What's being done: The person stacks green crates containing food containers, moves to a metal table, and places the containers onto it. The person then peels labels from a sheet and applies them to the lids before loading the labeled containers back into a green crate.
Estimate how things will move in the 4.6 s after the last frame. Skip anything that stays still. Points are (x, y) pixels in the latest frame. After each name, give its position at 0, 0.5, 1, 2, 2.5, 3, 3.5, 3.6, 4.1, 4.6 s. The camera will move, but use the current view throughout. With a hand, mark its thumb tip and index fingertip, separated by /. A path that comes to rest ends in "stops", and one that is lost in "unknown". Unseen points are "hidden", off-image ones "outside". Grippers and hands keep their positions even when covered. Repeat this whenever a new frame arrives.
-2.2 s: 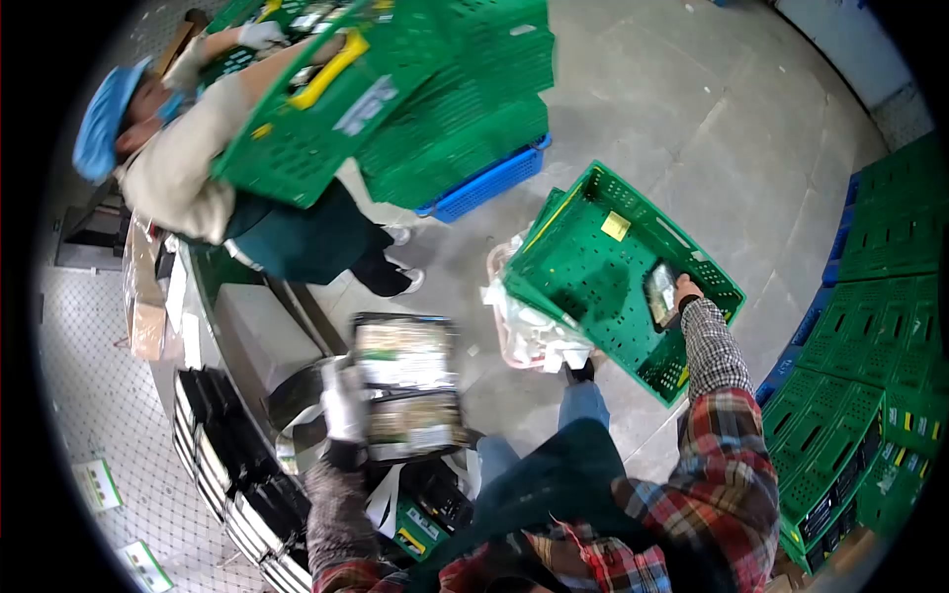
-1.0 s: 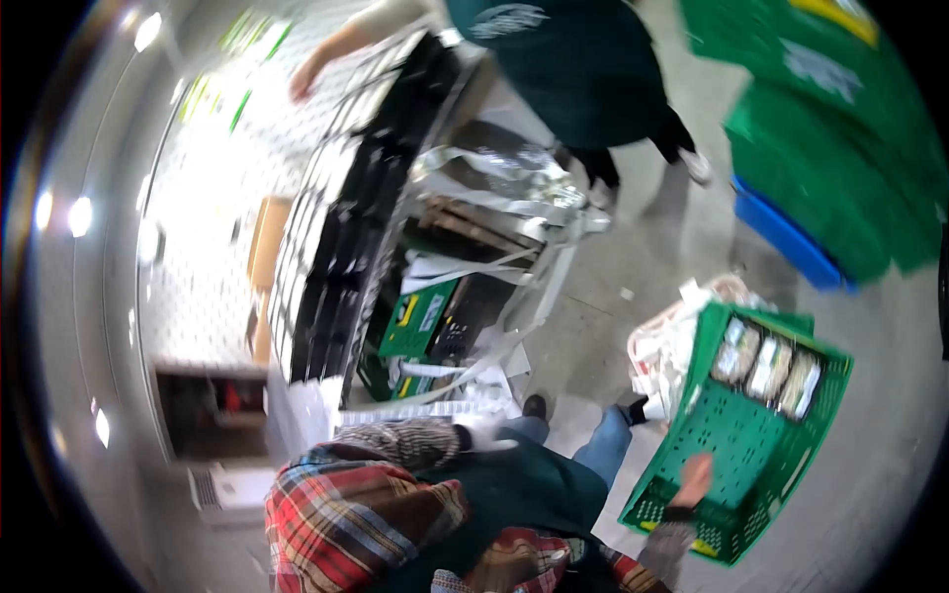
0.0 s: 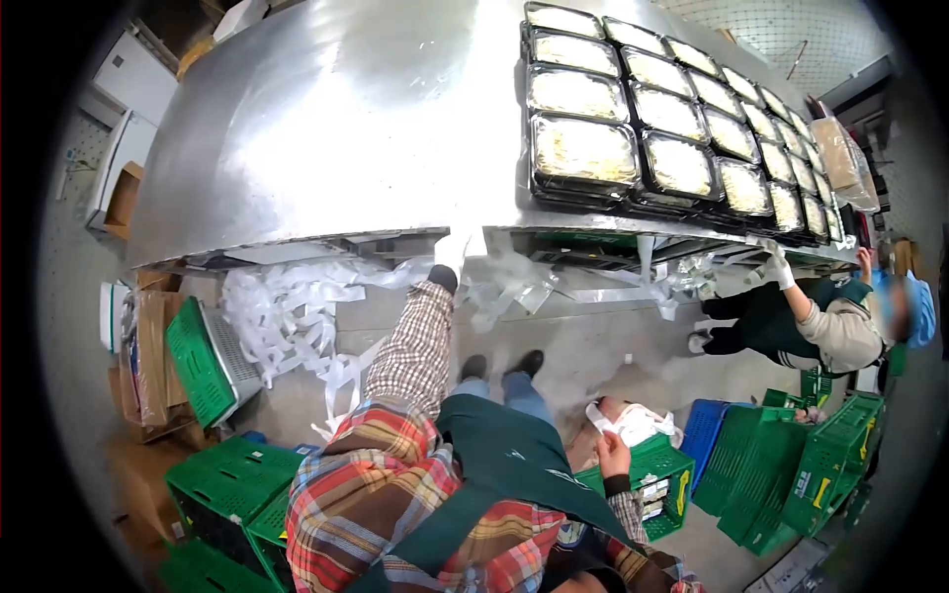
strip of white labels: hidden (570, 272) (531, 214) (526, 131) (578, 128) (564, 92) (579, 104) (570, 98) (584, 153) (665, 265)
white printed label: hidden (579, 242) (614, 166) (608, 159) stops
white printed label: hidden hidden hidden hidden (617, 53) (597, 58) stops
left hand: (467, 227)/(468, 227) (580, 266)/(579, 259) (529, 201)/(536, 188) (530, 113)/(535, 107) (584, 102)/(589, 102) (556, 68)/(559, 74) (576, 89)/(580, 90) (567, 85)/(564, 80) (579, 117)/(581, 128) (669, 250)/(676, 243)
right hand: (598, 439)/(604, 432) (600, 251)/(596, 231) (612, 157)/(632, 150) (612, 97)/(623, 86) (623, 49)/(627, 57) (594, 61)/(586, 61) (591, 12)/(601, 17) (579, 18)/(594, 17) (606, 119)/(598, 122) (746, 181)/(745, 187)

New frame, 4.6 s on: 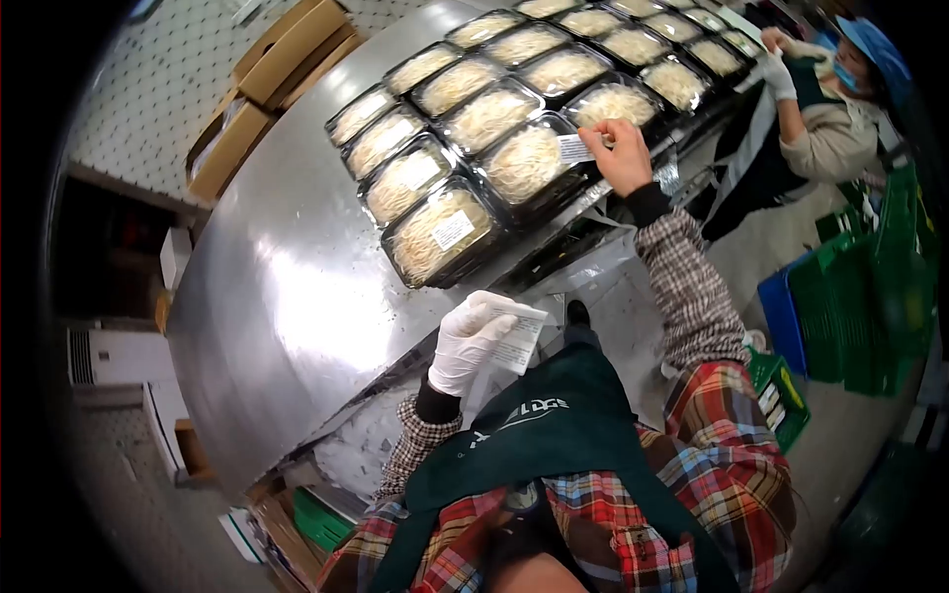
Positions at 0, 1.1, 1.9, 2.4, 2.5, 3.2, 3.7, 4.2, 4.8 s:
strip of white labels: (515, 338) (507, 161) (511, 136) (514, 123) (517, 121) (499, 99) (511, 93) (554, 99) (565, 92)
left hand: (510, 322)/(515, 307) (502, 148)/(497, 133) (497, 120)/(493, 109) (501, 110)/(500, 110) (505, 115)/(500, 110) (496, 90)/(497, 92) (509, 92)/(495, 77) (548, 86)/(548, 90) (550, 81)/(556, 87)
right hand: (579, 138)/(589, 140) (510, 104)/(518, 89) (474, 69)/(473, 51) (460, 50)/(464, 60) (437, 40)/(449, 45) (491, 61)/(488, 70) (498, 19)/(508, 10) (541, 39)/(538, 48) (560, 52)/(554, 58)

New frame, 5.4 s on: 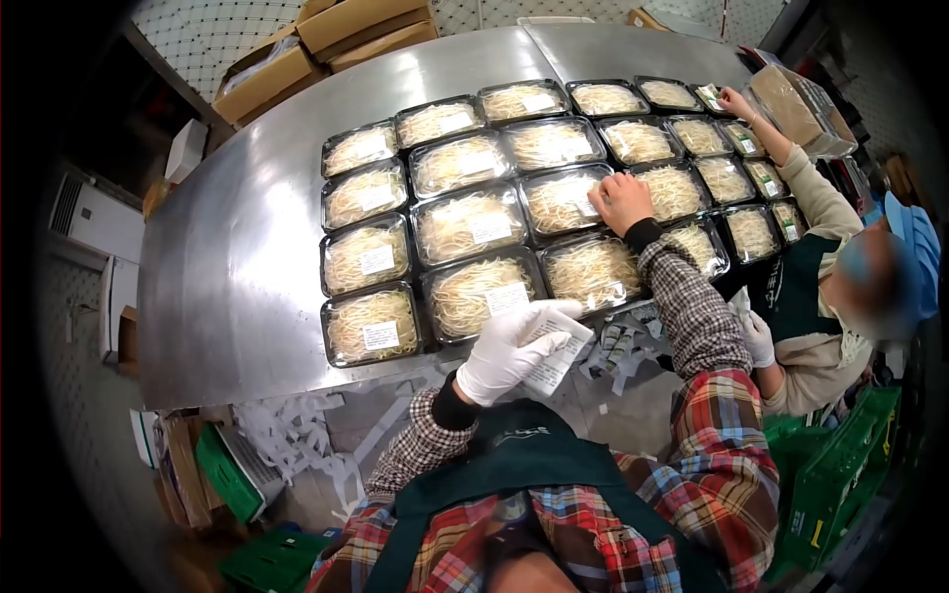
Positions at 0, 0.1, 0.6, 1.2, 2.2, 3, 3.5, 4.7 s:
strip of white labels: (552, 353) (540, 350) (554, 366) (547, 412) (565, 422) (558, 374) (600, 399) hidden
left hand: (564, 339)/(574, 313) (551, 337)/(561, 311) (555, 353)/(567, 335) (560, 400)/(568, 389) (581, 411)/(589, 398) (559, 358)/(561, 360) (600, 398)/(608, 394) (632, 298)/(637, 303)
right hand: (597, 192)/(609, 192) (606, 193)/(616, 191) (588, 217)/(610, 202) (651, 290)/(653, 293) (711, 270)/(721, 267) (584, 373)/(579, 361) (699, 199)/(707, 196) (636, 464)/(633, 457)

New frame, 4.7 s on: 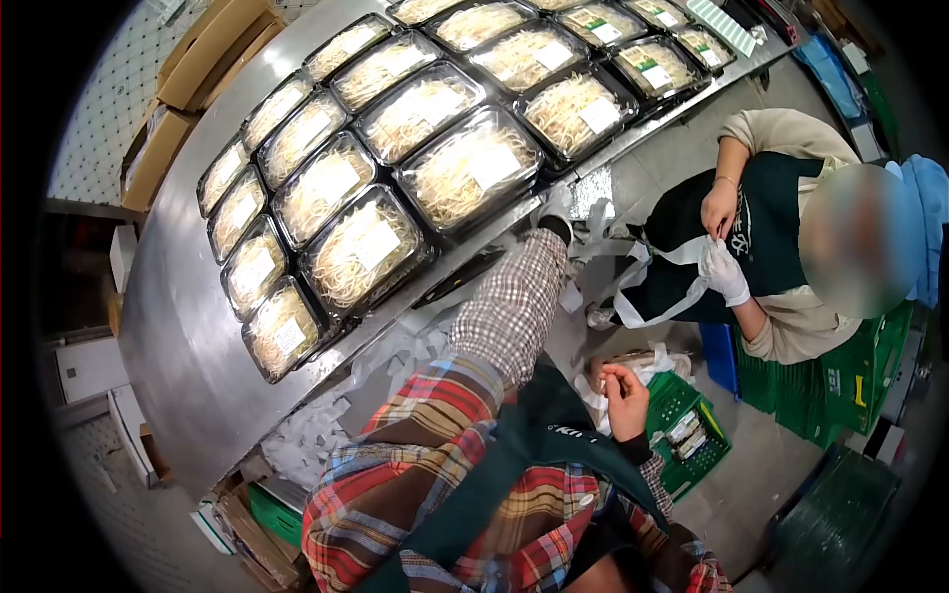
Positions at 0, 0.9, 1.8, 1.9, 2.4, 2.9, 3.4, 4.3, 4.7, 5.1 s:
strip of white labels: hidden hidden hidden hidden hidden hidden hidden (827, 38) (784, 37) (755, 74)
left hand: (554, 188)/(562, 191) (467, 393)/(469, 394) (474, 469)/(477, 468) (477, 465)/(480, 464) (502, 462)/(507, 460) (640, 372)/(626, 367) (552, 202)/(536, 224) (836, 41)/(829, 41) (785, 29)/(773, 12) (748, 61)/(740, 55)
right hand: (610, 377)/(604, 369) (591, 540)/(592, 533) (636, 531)/(636, 528) (635, 522)/(634, 520) (683, 440)/(681, 439) (701, 263)/(695, 264) (709, 229)/(705, 233) (839, 51)/(807, 20) (781, 30)/(775, 24) outside

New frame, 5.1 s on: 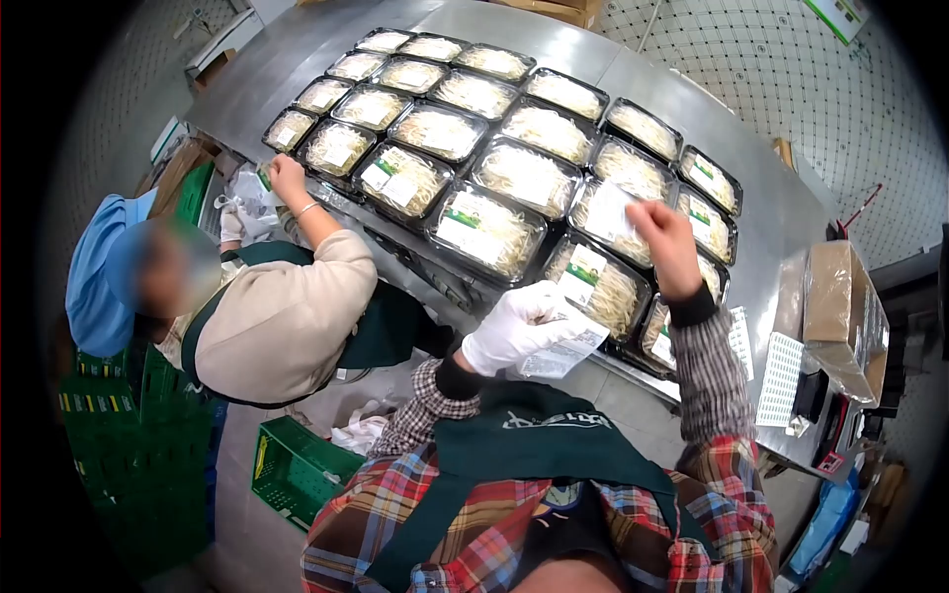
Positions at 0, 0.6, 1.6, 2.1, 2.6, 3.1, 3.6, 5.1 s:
strip of white labels: (564, 345) (524, 275) (582, 234) (643, 249) (696, 275) (671, 291) (640, 298) (610, 407)
left hand: (572, 328)/(576, 317) (519, 264)/(533, 245) (582, 238)/(588, 224) (649, 241)/(639, 240) (691, 283)/(696, 252) (679, 286)/(668, 275) (642, 294)/(643, 277) (620, 398)/(628, 383)
right hand: (630, 213)/(624, 217) (572, 144)/(588, 143) (596, 101)/(601, 94) (669, 152)/(662, 155) (677, 149)/(684, 145) (706, 215)/(699, 218) (664, 182)/(675, 179) (633, 307)/(641, 308)

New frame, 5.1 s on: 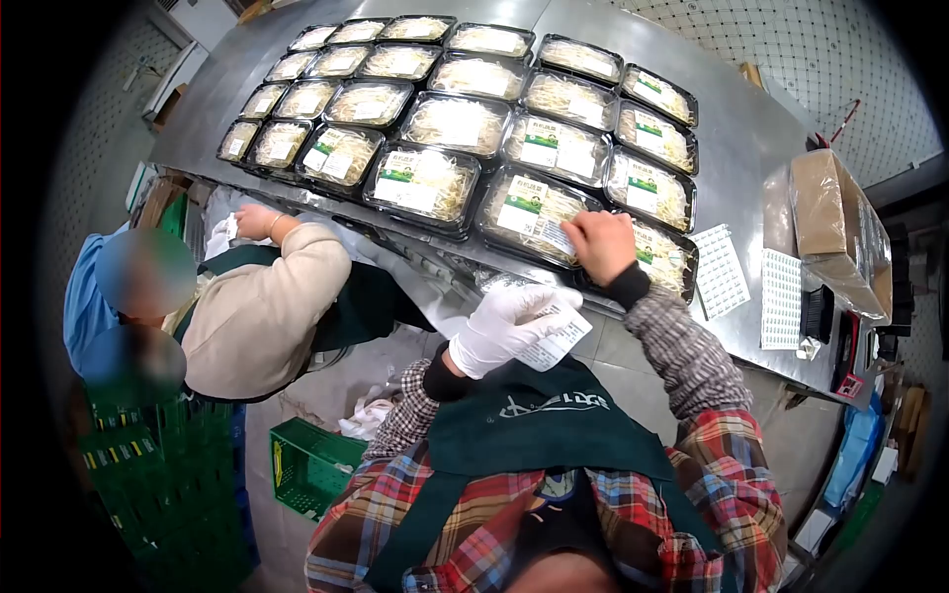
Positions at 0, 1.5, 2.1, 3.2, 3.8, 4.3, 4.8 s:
strip of white labels: (549, 335) (663, 320) (663, 268) (694, 240) (594, 317) (528, 323) (527, 340)
left hand: (558, 323)/(566, 305) (677, 308)/(676, 300) (674, 250)/(659, 250) (700, 238)/(691, 234) (583, 306)/(579, 288) (499, 281)/(498, 280) (514, 280)/(477, 275)
right hand: (572, 228)/(583, 229) (719, 256)/(713, 259) (686, 262)/(675, 252) (715, 208)/(704, 205) (685, 111)/(693, 105) (738, 267)/(739, 261) (729, 365)/(732, 366)

